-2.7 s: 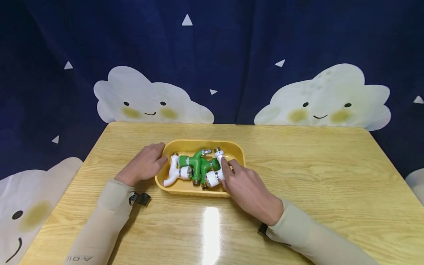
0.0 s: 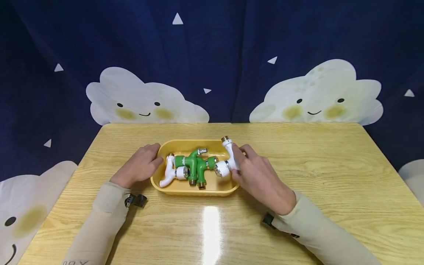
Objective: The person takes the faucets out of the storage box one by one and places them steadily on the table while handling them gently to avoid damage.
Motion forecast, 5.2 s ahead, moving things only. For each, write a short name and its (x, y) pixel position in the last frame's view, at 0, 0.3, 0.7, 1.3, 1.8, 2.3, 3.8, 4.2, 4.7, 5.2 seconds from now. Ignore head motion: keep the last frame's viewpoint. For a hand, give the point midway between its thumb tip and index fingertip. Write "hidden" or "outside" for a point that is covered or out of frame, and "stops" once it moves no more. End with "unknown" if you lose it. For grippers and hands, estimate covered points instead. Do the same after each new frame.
white plastic faucet: (231, 162) (233, 160) (236, 157) (241, 153) (245, 152) (247, 151) (255, 148) (255, 150) (252, 156) (251, 160)
right hand: (235, 156) (238, 154) (241, 151) (247, 149) (250, 148) (253, 149) (262, 150) (261, 153) (258, 160) (257, 164)

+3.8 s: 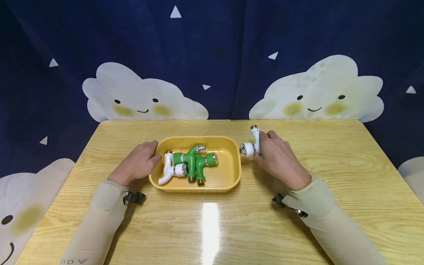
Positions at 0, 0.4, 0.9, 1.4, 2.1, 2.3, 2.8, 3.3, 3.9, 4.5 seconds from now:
white plastic faucet: (254, 146) (254, 148) (252, 153) (250, 158) (250, 160) stops
right hand: (261, 148) (261, 151) (258, 158) (257, 162) (257, 167) (255, 168) (256, 168) stops

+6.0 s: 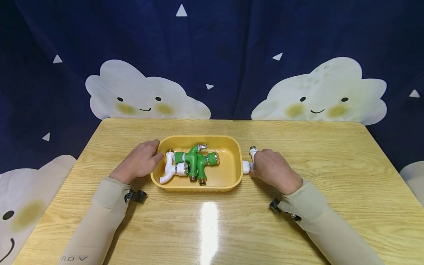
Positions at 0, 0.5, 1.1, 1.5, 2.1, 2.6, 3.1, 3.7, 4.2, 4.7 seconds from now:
white plastic faucet: (252, 163) (251, 163) (251, 164) (252, 164) (245, 158) stops
right hand: (257, 173) (257, 173) (257, 173) (258, 172) (261, 167) (255, 154) (251, 158) (242, 158) (239, 159) (234, 162)

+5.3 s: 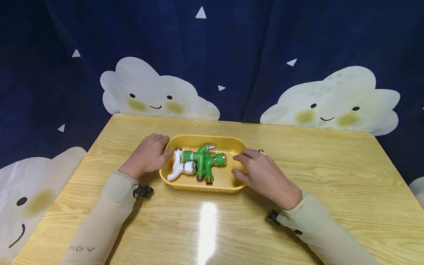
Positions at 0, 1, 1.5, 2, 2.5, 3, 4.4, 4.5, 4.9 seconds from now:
right hand: (236, 164) (227, 164) (223, 164) (219, 160) (216, 161) (218, 162) (219, 164) stops

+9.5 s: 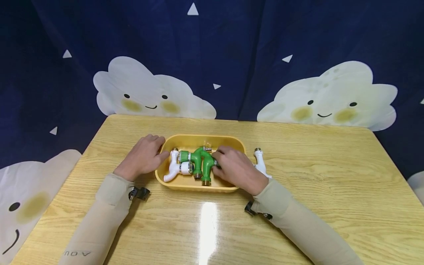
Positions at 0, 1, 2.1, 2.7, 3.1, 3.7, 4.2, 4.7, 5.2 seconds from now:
green plastic faucet: (209, 163) (210, 162) (225, 158) (228, 158) (232, 158) (238, 158) (243, 159) (246, 158) (249, 159)
right hand: (217, 164) (217, 159) (232, 155) (236, 155) (238, 155) (244, 156) (250, 157) (251, 157) (256, 156)

